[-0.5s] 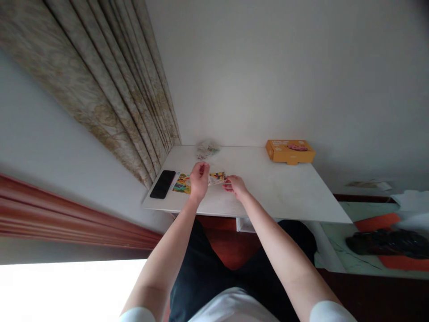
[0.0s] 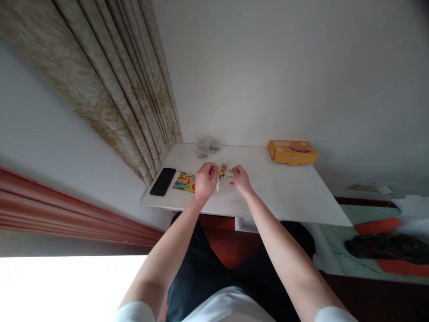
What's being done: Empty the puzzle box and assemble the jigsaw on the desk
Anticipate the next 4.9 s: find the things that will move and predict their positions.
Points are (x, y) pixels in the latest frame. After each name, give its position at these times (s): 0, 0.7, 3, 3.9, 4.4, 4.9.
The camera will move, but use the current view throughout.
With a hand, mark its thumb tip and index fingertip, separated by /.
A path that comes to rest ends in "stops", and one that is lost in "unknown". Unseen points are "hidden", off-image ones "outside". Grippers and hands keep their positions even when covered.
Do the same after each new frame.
clear bag of colorful puzzle pieces: (223, 174) (227, 181) (182, 150) stops
left hand: (215, 169)/(217, 170) (228, 188)/(228, 181) (183, 153)/(174, 148) (210, 185)/(207, 178) (216, 186)/(216, 182) (214, 186)/(216, 185)
right hand: (232, 168)/(232, 172) (241, 176)/(236, 180) (246, 183)/(246, 186) (251, 182)/(251, 183) (299, 161)/(302, 164) (296, 155)/(298, 157)

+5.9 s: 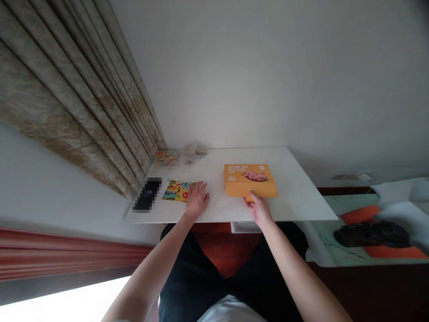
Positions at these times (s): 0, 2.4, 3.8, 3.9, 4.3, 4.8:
yellow puzzle box: (250, 180) (236, 158) (239, 173) (238, 175) (240, 171) (239, 152)
pile of orange-backed jigsaw pieces: hidden (235, 165) hidden hidden (230, 176) (230, 176)
left hand: (206, 194)/(208, 185) (215, 149)/(219, 152) (217, 179)/(217, 177) (216, 181)/(217, 180) (215, 177)/(215, 175) (216, 164)/(214, 159)
right hand: (247, 190)/(250, 191) (254, 145)/(249, 147) (256, 175)/(253, 171) (255, 177)/(252, 172) (257, 175)/(254, 172) (255, 165)/(262, 146)

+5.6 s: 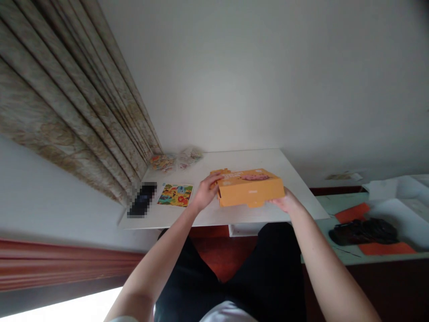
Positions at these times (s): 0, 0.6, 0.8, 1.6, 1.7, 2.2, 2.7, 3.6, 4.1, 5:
yellow puzzle box: (250, 187) (264, 198) (268, 199) (273, 161) (273, 158) (270, 154) stops
colorful picture booklet: (175, 195) (175, 195) (175, 195) (175, 195) (175, 195) (175, 195) (175, 195) (174, 197) (176, 196) (185, 197)
left hand: (219, 184)/(225, 178) (232, 209)/(250, 201) (237, 208)/(256, 200) (210, 199)/(211, 193) (210, 199)/(211, 194) (210, 199)/(212, 193) (205, 196)/(207, 191) (191, 201)/(191, 196) (191, 199)/(196, 196) (182, 208)/(188, 203)
right hand: (268, 182)/(261, 182) (292, 190)/(280, 192) (287, 195)/(283, 194) unknown

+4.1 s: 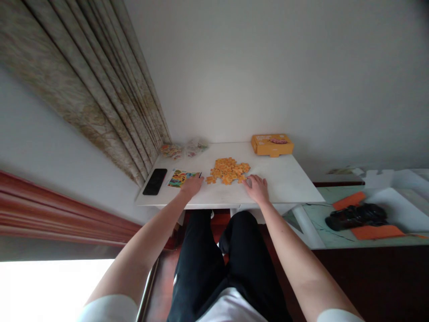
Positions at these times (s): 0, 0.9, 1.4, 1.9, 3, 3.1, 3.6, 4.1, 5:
colorful picture booklet: (184, 179) (193, 179) (193, 179) (193, 179) (216, 179) (216, 178) (210, 181) (213, 177) (213, 177)
left hand: (198, 182)/(202, 181) (191, 188)/(196, 185) (195, 191)/(198, 191) (194, 188)/(198, 186) (215, 186)/(217, 183) (216, 186)/(216, 183) (218, 183)/(216, 187) (216, 184)/(216, 187) (199, 181)/(196, 177)

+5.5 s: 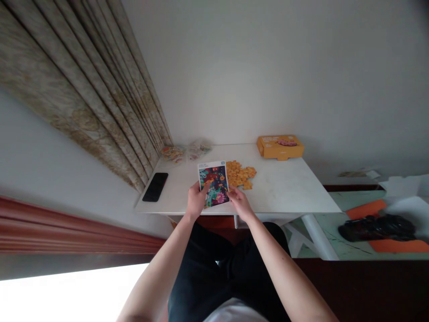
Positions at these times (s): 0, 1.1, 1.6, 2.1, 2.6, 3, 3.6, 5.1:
colorful picture booklet: (214, 184) (187, 186) stops
pile of orange-backed jigsaw pieces: (239, 175) (232, 173) (232, 170) (230, 168) (230, 167) (230, 165) (230, 166) (228, 169)
small bunch of jigsaw pieces: hidden hidden hidden hidden (245, 176) (246, 171) (245, 174) (263, 181)
left hand: (209, 183)/(209, 184) (215, 185)/(217, 176) (227, 184)/(224, 174) (234, 182)/(231, 173) (236, 177)/(233, 168) (235, 173)/(231, 165) (235, 173)/(231, 165) (243, 190)/(245, 181)
right hand: (226, 192)/(225, 187) (230, 180)/(237, 174) (235, 173)/(247, 163) (234, 175)/(241, 172) (236, 176)/(241, 173) (240, 168)/(244, 163) (238, 174)/(241, 171) (260, 180)/(261, 174)

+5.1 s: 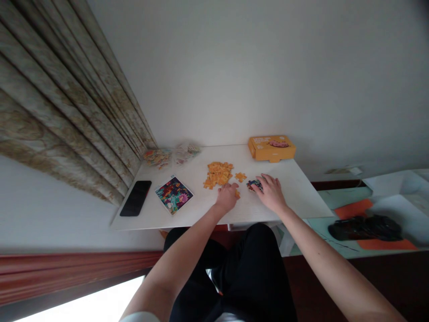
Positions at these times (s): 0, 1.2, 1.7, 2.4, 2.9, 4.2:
pile of orange-backed jigsaw pieces: (219, 174) (219, 174) (219, 172) (213, 170) (212, 169) (217, 200)
orange-backed multicolored jigsaw piece: (241, 177) (247, 183) (240, 177) stops
left hand: (235, 196)/(237, 187) (231, 200)/(232, 194) (214, 191)/(209, 179) (213, 189)/(208, 176) unknown
right hand: (253, 185)/(253, 178) (245, 178)/(242, 180) (223, 181)/(225, 159) (217, 180)/(219, 172) (212, 175)/(214, 169) (219, 213)/(215, 190)

